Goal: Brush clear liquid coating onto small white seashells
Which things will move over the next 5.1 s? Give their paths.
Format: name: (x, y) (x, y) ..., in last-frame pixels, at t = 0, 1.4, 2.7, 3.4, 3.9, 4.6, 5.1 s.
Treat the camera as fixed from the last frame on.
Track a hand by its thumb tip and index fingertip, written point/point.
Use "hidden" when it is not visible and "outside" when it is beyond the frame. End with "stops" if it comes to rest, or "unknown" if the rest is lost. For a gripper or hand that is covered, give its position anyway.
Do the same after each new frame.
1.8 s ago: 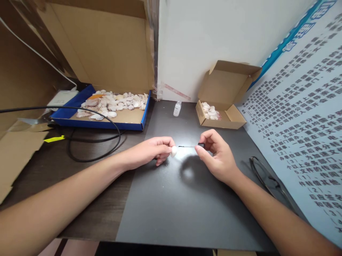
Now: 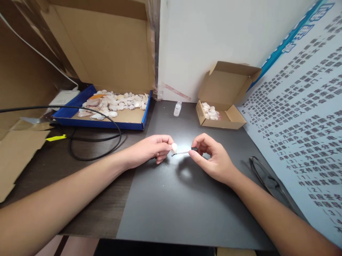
thin brush with black cap handle: (188, 152) (191, 147) (193, 150) (192, 148) (191, 149) (191, 148) (192, 144)
right hand: (189, 152)/(194, 151) (193, 148)/(199, 147) (193, 148)/(199, 149) (193, 149)/(198, 147) (192, 149)/(197, 148) (194, 146)/(198, 147) (193, 145)/(200, 144)

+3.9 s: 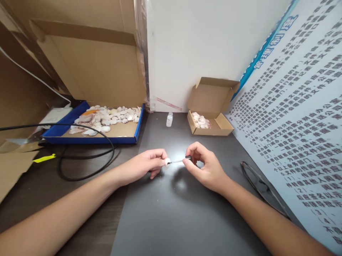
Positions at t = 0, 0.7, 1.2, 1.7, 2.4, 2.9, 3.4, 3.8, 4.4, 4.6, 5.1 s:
thin brush with black cap handle: (182, 161) (183, 159) (184, 156) (188, 152) (186, 157) (187, 157) (187, 156) (185, 160) (186, 158) (186, 160) (184, 161)
right hand: (183, 161)/(188, 159) (185, 157)/(189, 158) (184, 157)/(191, 155) (189, 152)/(195, 152) (187, 155)/(194, 155) (187, 157)/(194, 155) (188, 156)/(195, 156) (187, 158)/(193, 158) (189, 155)/(195, 156) (186, 157)/(194, 158) (185, 161)/(194, 160)

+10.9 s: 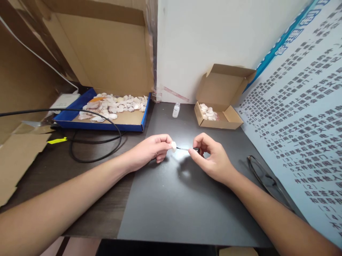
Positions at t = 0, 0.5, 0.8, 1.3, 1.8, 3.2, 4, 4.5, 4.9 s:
right hand: (189, 152)/(195, 151) (192, 148)/(198, 149) (191, 150)/(197, 150) (192, 145)/(197, 145) (191, 147)/(199, 146) (191, 147)/(199, 147) (191, 148)/(197, 149) stops

